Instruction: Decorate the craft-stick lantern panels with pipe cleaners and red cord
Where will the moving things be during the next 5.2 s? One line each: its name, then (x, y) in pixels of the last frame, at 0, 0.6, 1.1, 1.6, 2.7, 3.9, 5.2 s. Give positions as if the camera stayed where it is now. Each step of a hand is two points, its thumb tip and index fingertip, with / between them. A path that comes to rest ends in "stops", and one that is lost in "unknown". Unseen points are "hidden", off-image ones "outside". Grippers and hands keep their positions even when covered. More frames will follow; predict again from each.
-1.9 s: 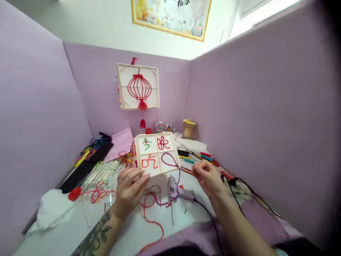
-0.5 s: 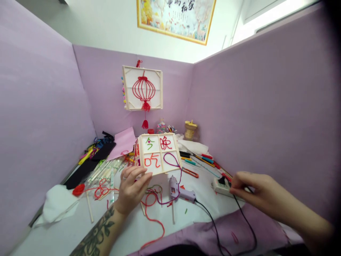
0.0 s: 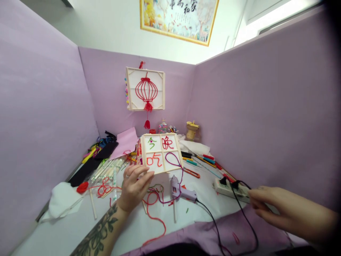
orange thread snips: (191, 172) (191, 172) (187, 171) (197, 155) (193, 169) (193, 170) (192, 166)
right hand: (253, 211)/(263, 217) (228, 186)/(231, 189) (191, 178)/(187, 170) (193, 162)/(193, 163) (194, 171)/(194, 165) (191, 169)/(190, 166) (192, 167)/(189, 164)

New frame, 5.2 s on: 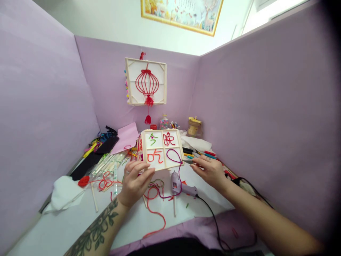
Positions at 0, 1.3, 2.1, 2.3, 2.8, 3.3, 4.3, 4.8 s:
orange thread snips: (193, 163) (195, 178) (188, 174) (185, 174) (186, 173) (188, 172) (194, 173) hidden
right hand: (193, 163)/(190, 161) (197, 180)/(196, 180) (190, 172)/(188, 179) (185, 169)/(184, 176) (185, 169)/(187, 177) (188, 166)/(183, 176) (198, 170)/(194, 165) (186, 165)/(180, 165)

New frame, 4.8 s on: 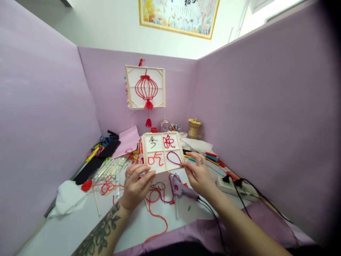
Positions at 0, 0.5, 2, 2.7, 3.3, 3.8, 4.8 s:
right hand: (186, 168)/(180, 167) (188, 167)/(182, 167) (193, 167)/(188, 165) (188, 168)/(179, 165) (190, 168)/(183, 166) (179, 159)/(179, 160) (202, 163)/(204, 164)

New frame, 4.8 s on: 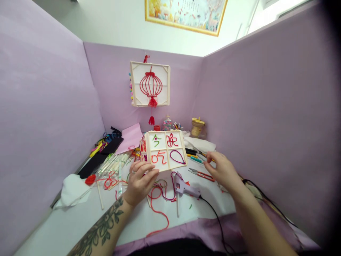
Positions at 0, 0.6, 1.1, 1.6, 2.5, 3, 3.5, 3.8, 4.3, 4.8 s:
right hand: (205, 162)/(207, 163) (181, 167)/(173, 157) (180, 167)/(171, 157) (183, 168)/(174, 160) (181, 165)/(172, 157) (183, 164)/(176, 156) (188, 162)/(184, 159) (188, 162)/(186, 160) (191, 165)/(193, 168) (183, 161)/(186, 157)

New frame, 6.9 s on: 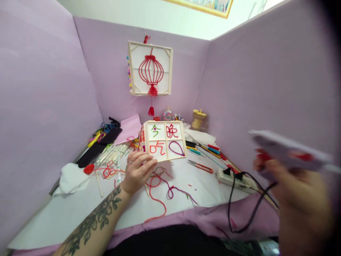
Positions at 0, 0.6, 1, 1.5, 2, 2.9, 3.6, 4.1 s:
lilac hot glue gun: hidden (202, 158) (201, 158) (195, 153) (200, 148) (200, 152) (198, 150) (196, 150)

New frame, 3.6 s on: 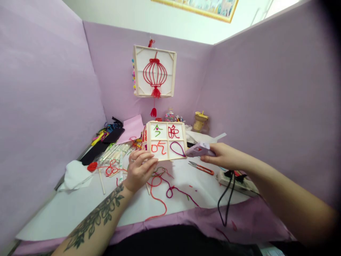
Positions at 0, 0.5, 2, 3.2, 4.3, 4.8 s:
lilac hot glue gun: (199, 150) (197, 150) (204, 157) (218, 163) (185, 163) (185, 163)
right hand: (200, 158)/(199, 156) (198, 159)/(199, 159) (208, 166)/(207, 165) (210, 166)/(213, 158) (197, 162)/(186, 154) (190, 157)/(188, 159)

